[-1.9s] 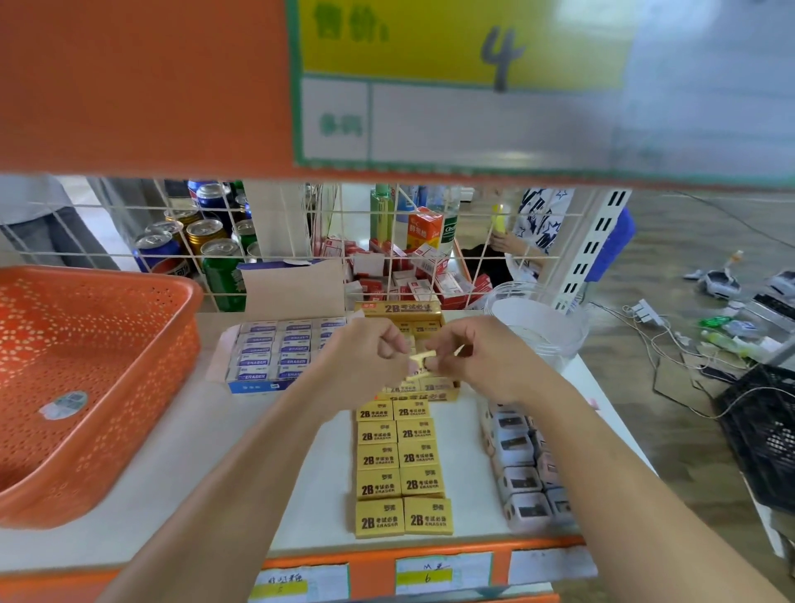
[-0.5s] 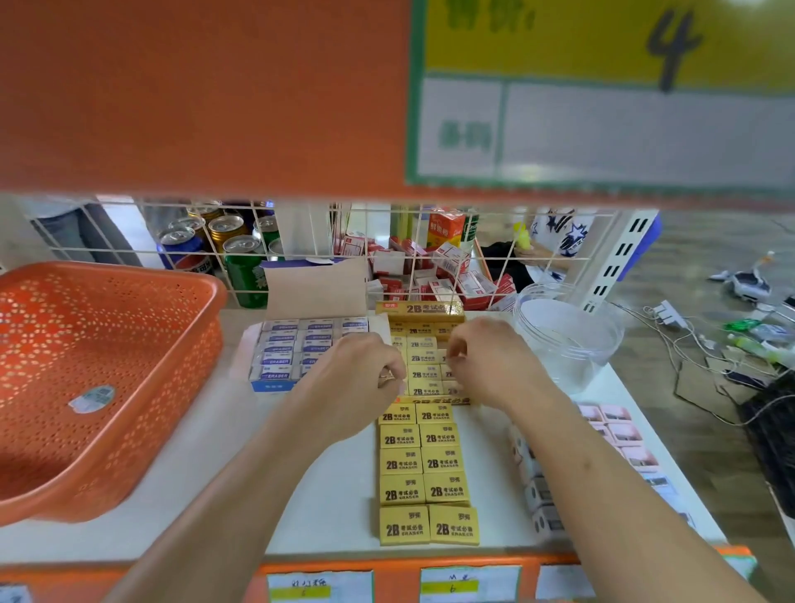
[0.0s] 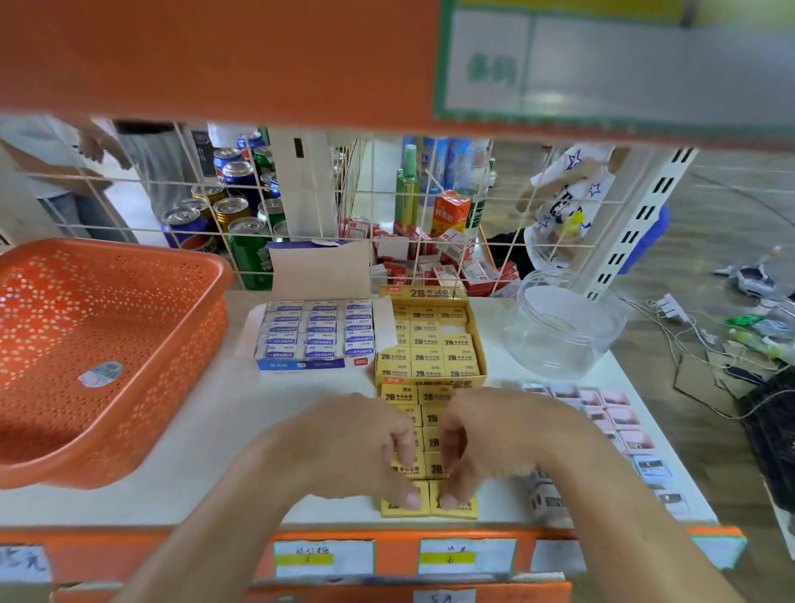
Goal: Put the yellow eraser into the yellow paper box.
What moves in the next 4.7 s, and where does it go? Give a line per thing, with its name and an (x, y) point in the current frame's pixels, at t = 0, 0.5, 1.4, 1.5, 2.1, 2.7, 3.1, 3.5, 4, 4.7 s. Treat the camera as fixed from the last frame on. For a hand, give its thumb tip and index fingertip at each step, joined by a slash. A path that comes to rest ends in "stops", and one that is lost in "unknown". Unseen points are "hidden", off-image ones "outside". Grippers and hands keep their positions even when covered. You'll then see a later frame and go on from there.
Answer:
yellow 2B eraser: (405, 499) (408, 481) (432, 305) (427, 308) (414, 311) (401, 314) (403, 313) stops
yellow 2B eraser: (453, 500) (452, 508) (448, 310) (445, 315) (452, 322) (451, 324) (450, 326) (450, 333) stops
left hand: (430, 502)/(414, 467) (418, 503)/(411, 468) (431, 316)/(428, 302) (425, 318)/(422, 309) (395, 313)/(397, 305) (399, 316)/(393, 309) (403, 315)/(392, 311) (398, 318)/(394, 310) (394, 315)/(392, 312) (371, 307)/(383, 310)
right hand: (438, 510)/(449, 473) (442, 506)/(447, 479) (461, 308)/(449, 304) (462, 312)/(450, 307) (458, 312)/(453, 314) (462, 320)/(453, 317) (459, 318)/(450, 315) (460, 331)/(449, 331) (449, 330)/(457, 337) (462, 336)/(458, 340)

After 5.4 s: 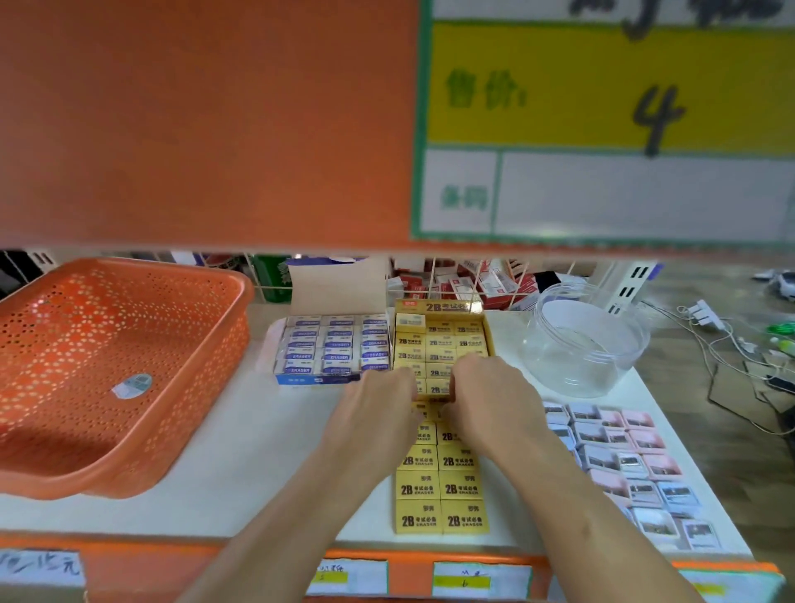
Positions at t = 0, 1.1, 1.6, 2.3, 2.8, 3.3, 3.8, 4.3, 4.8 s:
yellow 2B eraser: (419, 410) (410, 373) (414, 354) (408, 337) stops
yellow 2B eraser: (445, 410) (440, 411) (439, 404) (448, 334) (438, 321) stops
yellow 2B eraser: (420, 434) (420, 434) (420, 434) (420, 434) (420, 434) (420, 434) (420, 434) (416, 440) (436, 353)
yellow 2B eraser: (452, 434) (452, 434) (452, 434) (452, 434) (452, 434) (452, 434) (452, 434) (447, 438) (456, 342)
left hand: (422, 402)/(414, 395) (427, 372)/(418, 352) (420, 351)/(416, 335) (412, 335)/(408, 323) (409, 337)/(414, 328) (409, 332)/(415, 321) (424, 345)/(428, 352) (428, 458)/(420, 441) (436, 358)/(428, 342)
right hand: (456, 395)/(457, 388) (443, 402)/(457, 394) (445, 405)/(455, 403) (461, 330)/(453, 324) (448, 317)/(445, 316) (456, 322)/(447, 318) (460, 388)/(463, 392) (456, 438)/(450, 427) (463, 342)/(455, 336)

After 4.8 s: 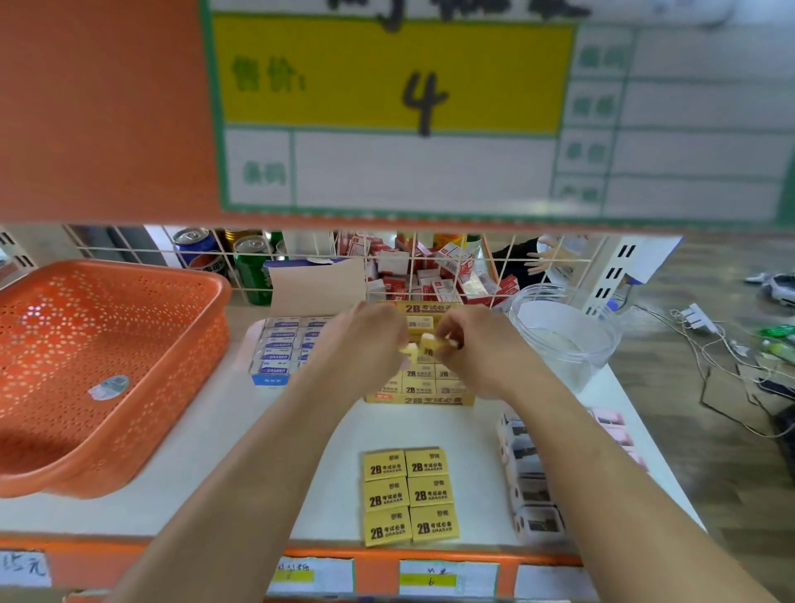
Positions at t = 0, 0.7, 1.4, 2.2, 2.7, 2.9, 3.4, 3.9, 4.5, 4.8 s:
yellow 2B eraser: (409, 352) (392, 341) (386, 349) stops
yellow 2B eraser: (384, 465) (384, 465) (384, 465) (397, 430) (391, 359) (390, 356) (389, 360) (383, 364) stops
yellow 2B eraser: (426, 463) (426, 463) (426, 463) (419, 426) (418, 353) stops
yellow 2B eraser: (385, 494) (385, 494) (385, 494) (385, 494) (385, 494) (385, 494) (385, 494) (385, 494) (389, 450) (392, 381)
yellow 2B eraser: (430, 490) (430, 490) (430, 490) (430, 490) (430, 490) (430, 490) (430, 490) (430, 490) (418, 455) (426, 366)
left hand: (410, 357)/(403, 341) (388, 348)/(385, 348) (399, 388)/(385, 413) (404, 434)/(396, 424) (397, 356)/(398, 350) (403, 363)/(399, 352) (388, 353)/(380, 354) (408, 454)/(405, 444) (401, 455)/(393, 453) (398, 374)/(396, 362)
right hand: (438, 342)/(430, 335) (429, 335)/(416, 332) (418, 426)/(417, 420) (423, 431)/(425, 426) (431, 343)/(420, 339) (431, 341)/(418, 331) (433, 344)/(415, 337) (419, 460)/(420, 452) (418, 460)/(420, 449) (432, 364)/(423, 357)

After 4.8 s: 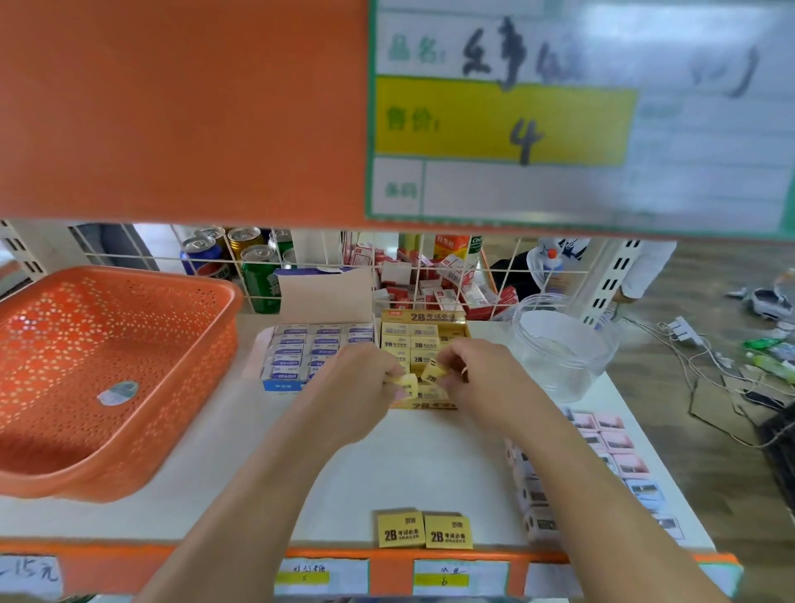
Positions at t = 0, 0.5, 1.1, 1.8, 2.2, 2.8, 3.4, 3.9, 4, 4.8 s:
yellow 2B eraser: (400, 530) (400, 530) (400, 530) (400, 530) (400, 530) (400, 530) (402, 529) (411, 479) (420, 426) (433, 387)
yellow 2B eraser: (448, 532) (448, 532) (448, 532) (448, 532) (448, 532) (448, 532) (449, 531) (445, 492) (446, 417) (460, 386)
left hand: (408, 379)/(405, 368) (402, 371)/(401, 368) (402, 384)/(401, 359) (398, 378)/(397, 362) (388, 380)/(388, 376) (394, 378)/(388, 394) (418, 522)/(411, 494) (414, 487)/(400, 471) (424, 437)/(410, 425) (439, 373)/(421, 388)
right hand: (441, 370)/(432, 363) (440, 365)/(421, 349) (421, 373)/(413, 361) (418, 373)/(405, 364) (419, 370)/(406, 364) (412, 385)/(412, 368) (432, 520)/(429, 498) (439, 492)/(442, 479) (443, 419)/(450, 412) (466, 370)/(451, 371)

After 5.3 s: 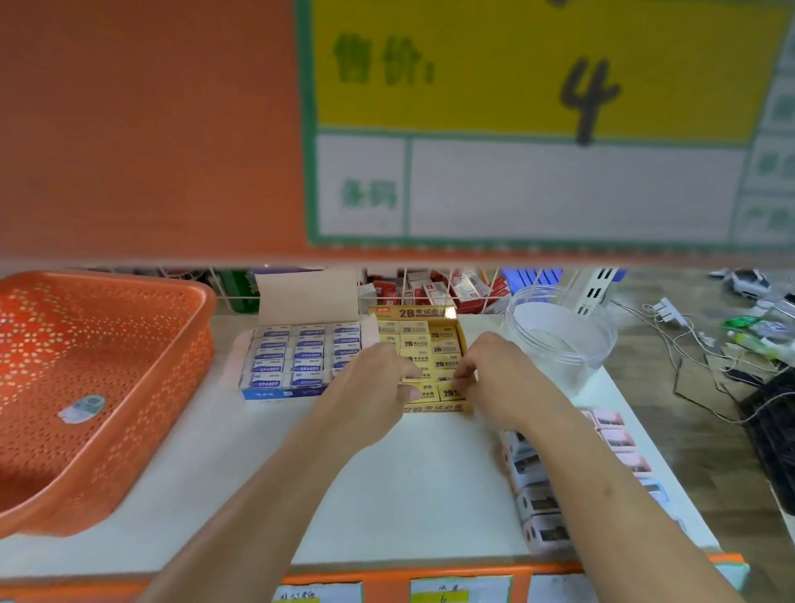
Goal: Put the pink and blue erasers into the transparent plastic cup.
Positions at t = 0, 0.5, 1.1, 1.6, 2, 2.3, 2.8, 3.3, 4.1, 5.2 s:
white pencil sharpener: (526, 416) (526, 416) (528, 415) (538, 413) (539, 413) (540, 371) (555, 330) hidden hidden hidden
pale blue pencil sharpener: hidden hidden (562, 411) (568, 416) (573, 415) (596, 375) (586, 343) hidden hidden hidden
pale blue pencil sharpener: hidden (524, 436) (524, 436) (524, 436) (524, 436) (524, 436) (524, 436) (524, 436) (526, 432) (526, 346)
pink pencil sharpener: hidden hidden hidden hidden hidden hidden (632, 412) (632, 412) (609, 402) (570, 379)
left hand: (423, 378)/(422, 370) (454, 377)/(458, 376) (543, 413)/(529, 402) (544, 414)/(538, 404) (537, 402)/(534, 396) (535, 358)/(529, 354) (554, 327)/(538, 326) (523, 317)/(522, 319) (556, 428)/(537, 428) (535, 329)/(529, 331)
right hand: (456, 378)/(452, 377) (510, 352)/(497, 359) (554, 413)/(536, 387) (551, 403)/(542, 406) (549, 403)/(554, 410) (560, 365)/(582, 373) (562, 336)/(580, 336) (577, 319)/(579, 322) (601, 401)/(582, 386) (573, 329)/(571, 334)

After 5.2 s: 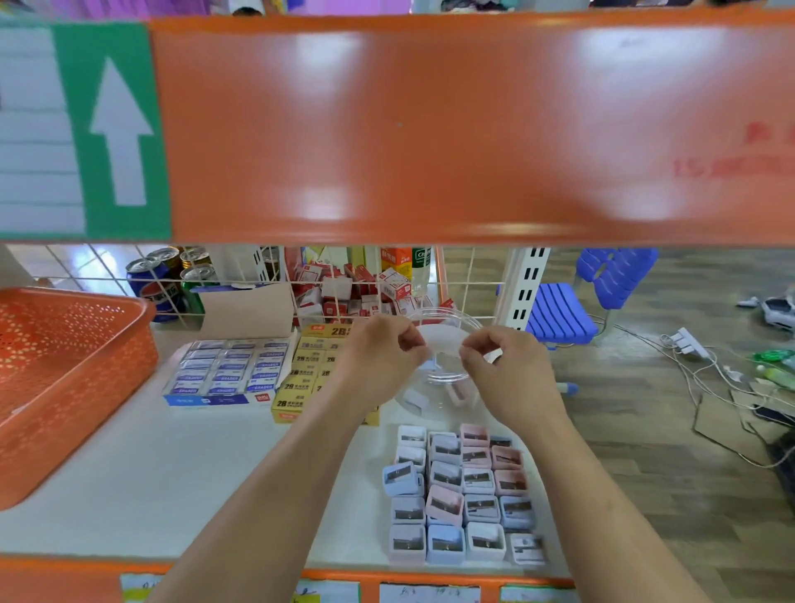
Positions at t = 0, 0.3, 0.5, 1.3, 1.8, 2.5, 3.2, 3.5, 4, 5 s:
blue pencil sharpener: (400, 477) (400, 477) (400, 477) (408, 469) (410, 351) hidden hidden hidden hidden hidden
pale blue pencil sharpener: (445, 448) (445, 448) (445, 448) (439, 439) (457, 352) hidden hidden hidden hidden hidden
pale blue pencil sharpener: (446, 475) (446, 475) (446, 475) (446, 475) (446, 475) (446, 475) (446, 471) (445, 470) (439, 440) (416, 344)
pink pencil sharpener: (473, 434) (473, 434) (473, 434) (473, 434) (473, 434) (473, 434) (472, 434) (471, 435) (460, 389) (473, 364)
left hand: (430, 344)/(426, 346) (428, 342)/(424, 350) (423, 369)/(412, 385) (416, 464)/(407, 454) (408, 342)/(405, 340) (422, 340)/(421, 344) (457, 455)/(447, 447) (464, 474)/(450, 461) (446, 437)/(443, 428) (425, 345)/(418, 331)
right hand: (466, 345)/(460, 350) (486, 353)/(481, 361) (466, 396)/(488, 420) (426, 436)/(431, 426) (454, 347)/(459, 336) (455, 350)/(457, 355) (465, 422)/(463, 422) (463, 421)/(456, 415) (455, 382)/(458, 382) (473, 362)/(477, 375)

